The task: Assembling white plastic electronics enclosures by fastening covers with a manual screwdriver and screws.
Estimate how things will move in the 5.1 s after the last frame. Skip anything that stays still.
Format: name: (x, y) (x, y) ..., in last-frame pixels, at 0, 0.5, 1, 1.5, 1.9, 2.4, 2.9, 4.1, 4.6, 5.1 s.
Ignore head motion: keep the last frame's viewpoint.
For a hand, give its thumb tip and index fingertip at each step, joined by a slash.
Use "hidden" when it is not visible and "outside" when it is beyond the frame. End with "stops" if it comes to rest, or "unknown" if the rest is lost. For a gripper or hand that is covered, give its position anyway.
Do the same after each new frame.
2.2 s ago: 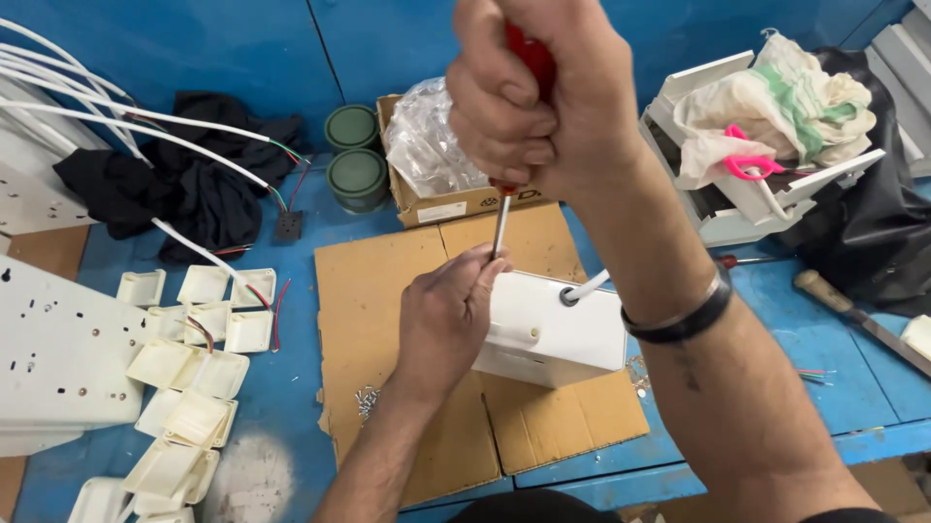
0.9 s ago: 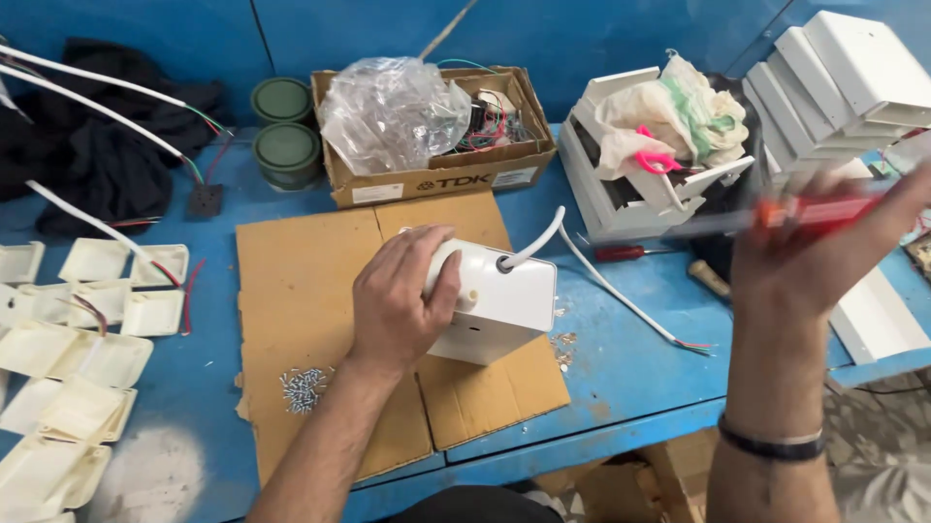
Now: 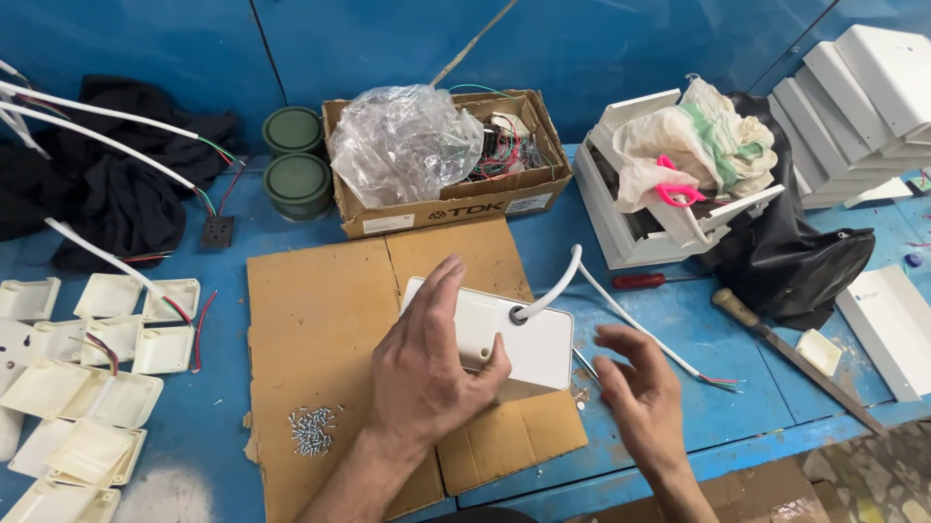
white enclosure with cable: (498, 341) (492, 348) (496, 347) (484, 336) (493, 339) (453, 337) (468, 331) (586, 410) (629, 396) (811, 385)
left hand: (496, 335)/(455, 268) (494, 336)/(458, 276) (499, 339)/(460, 272) (469, 385)/(392, 344) (454, 404)/(428, 383) (406, 399)/(432, 390) (608, 480)/(624, 442) (474, 375)/(489, 363) (535, 355)/(527, 359) (723, 316)/(703, 313)
right hand: (597, 363)/(607, 332) (508, 397)/(547, 313) (507, 395)/(550, 314) (566, 332)/(593, 265) (551, 360)/(557, 293) (655, 298)/(659, 279) outside (657, 493)/(703, 403) (736, 458)/(741, 392) (871, 468)/(893, 421)

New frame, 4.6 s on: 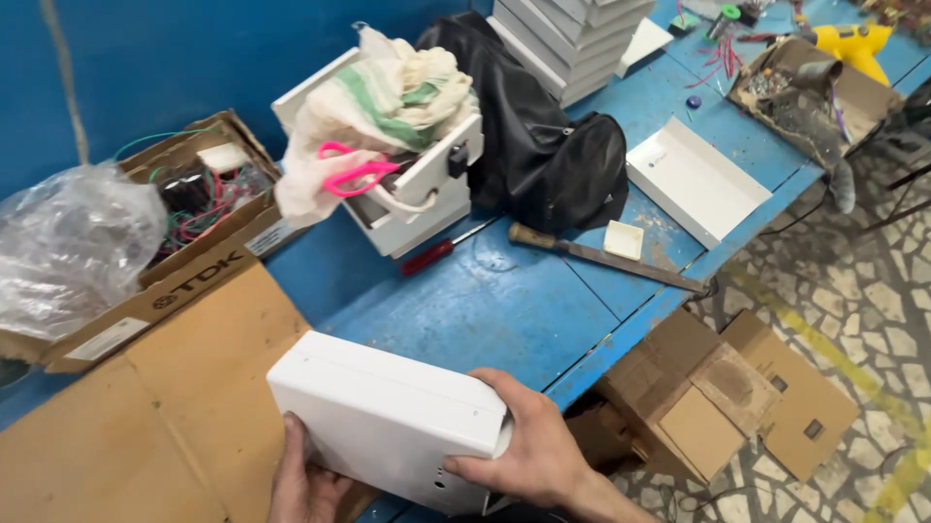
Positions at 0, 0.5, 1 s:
white enclosure with cable: (390, 421) (578, 313) (619, 296)
left hand: (287, 420)/(313, 411) (471, 282)/(473, 277) (527, 254)/(541, 256)
right hand: (455, 470)/(468, 379) (632, 387)/(650, 321) (655, 364)/(695, 304)

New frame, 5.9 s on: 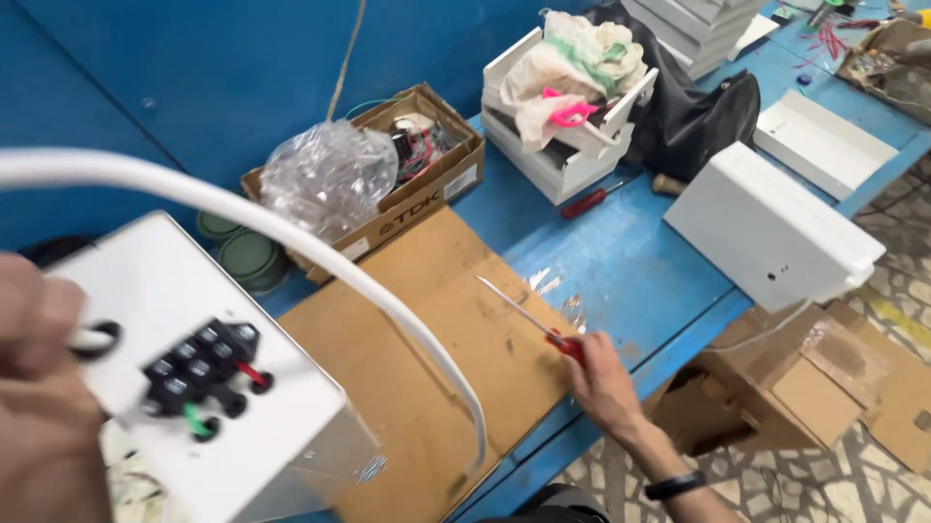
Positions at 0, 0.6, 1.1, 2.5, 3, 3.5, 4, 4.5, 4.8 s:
large red-handled screwdriver: (550, 334) (595, 267) (587, 279) stops
white enclosure with cable and black terminal block: (211, 378) (455, 281) (446, 293) (461, 330) (461, 330) (461, 330) (437, 342) (474, 358) (505, 363)
flat brown cardboard sheet: (429, 356) (429, 356) (429, 356) (440, 376) (436, 392) stops
left hand: outside (365, 199)/(383, 244) (370, 263)/(362, 254) (352, 513)/(335, 510) (544, 446)/(517, 436) (528, 443)/(521, 423) (405, 393)/(406, 379) (389, 355)/(419, 349) (390, 354)/(444, 330)
right hand: (563, 355)/(568, 337) (598, 288)/(601, 269) (552, 316)/(559, 288) (567, 346)/(577, 324) (511, 273)/(512, 242) (601, 264)/(599, 255) (434, 403)/(437, 288) (521, 410)/(519, 306) (600, 431)/(583, 335)

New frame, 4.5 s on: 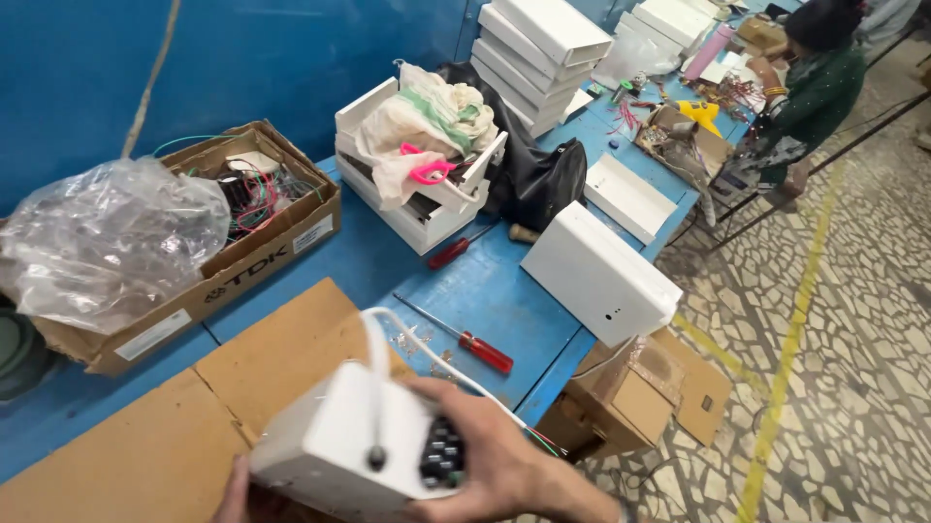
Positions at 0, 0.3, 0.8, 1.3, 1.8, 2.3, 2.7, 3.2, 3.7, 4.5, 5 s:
white enclosure with cable and black terminal block: (356, 447) (394, 450) (347, 424) (285, 434) (303, 432) (330, 423) (339, 448) (332, 475) (307, 421) (362, 428) (339, 441)
left hand: (241, 455)/(281, 437) (244, 459)/(315, 414) (144, 444)/(211, 400) (107, 512)/(160, 454) (129, 498)/(162, 456) (162, 490)/(191, 447) outside/(181, 481) outside/(200, 519) (197, 482)/(164, 457) (228, 469)/(235, 464) (221, 466)/(224, 457)
right hand: (422, 510)/(408, 385) (502, 509)/(474, 404) (441, 465)/(428, 387) (380, 441)/(368, 378) (409, 431)/(391, 376) (434, 368)/(432, 332) (455, 417)/(469, 421) (408, 391)/(404, 448) (410, 431)/(379, 358) (357, 448)/(333, 355) (432, 460)/(381, 364)

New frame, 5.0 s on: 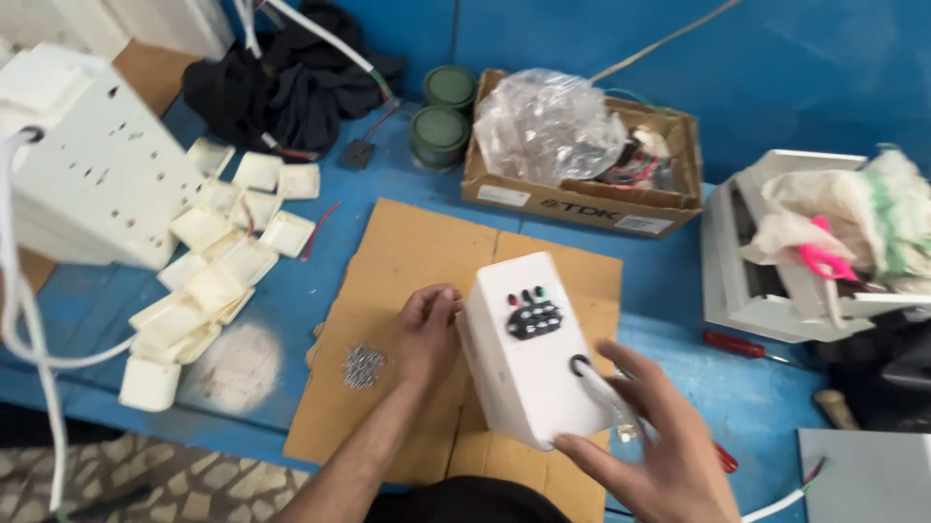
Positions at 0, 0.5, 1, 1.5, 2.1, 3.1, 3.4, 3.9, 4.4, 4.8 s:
small square white plastic cover: hidden hidden (260, 261) (411, 393) (411, 377) (416, 381) (411, 386) (414, 389) (427, 393) (428, 398)
left hand: (446, 291)/(450, 289) (314, 309)/(311, 302) (285, 277)/(263, 251) (346, 343)/(352, 335) (340, 357)/(343, 347) (394, 365)/(392, 330) (392, 366)/(398, 330) (396, 372)/(399, 323) (350, 344)/(353, 336) (361, 346)/(368, 346)
right hand: (563, 443)/(603, 341) (561, 433)/(600, 340) (603, 434)/(588, 396) (416, 396)/(417, 383) (427, 377)/(423, 364) (415, 389)/(418, 370) (409, 393)/(411, 373) (413, 399)/(421, 375) (446, 392)/(435, 382) (446, 395)/(439, 383)

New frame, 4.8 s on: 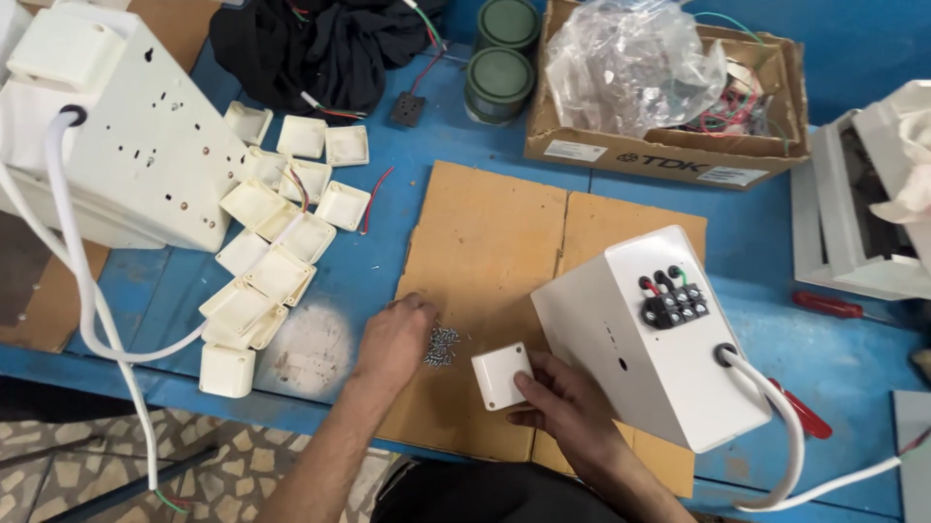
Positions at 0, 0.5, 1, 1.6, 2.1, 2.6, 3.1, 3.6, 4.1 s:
small square white plastic cover: (502, 376) (505, 381) (507, 363) (509, 373) (508, 360) (508, 358) (509, 369) (528, 377) (647, 335)
left hand: (422, 321)/(429, 320) (441, 324)/(429, 321) (418, 313)/(415, 310) (456, 342)/(458, 341) (468, 339)/(466, 312) (484, 384)/(481, 350) (494, 414)/(487, 331) (523, 423)/(498, 340) (637, 388)/(617, 292)
right hand: (524, 374)/(510, 358) (523, 383)/(508, 373) (533, 372)/(521, 357) (532, 379)/(519, 366) (534, 366)/(518, 357) (533, 362)/(515, 349) (535, 372)/(516, 353) (535, 485)/(566, 400) (782, 499)/(782, 485)

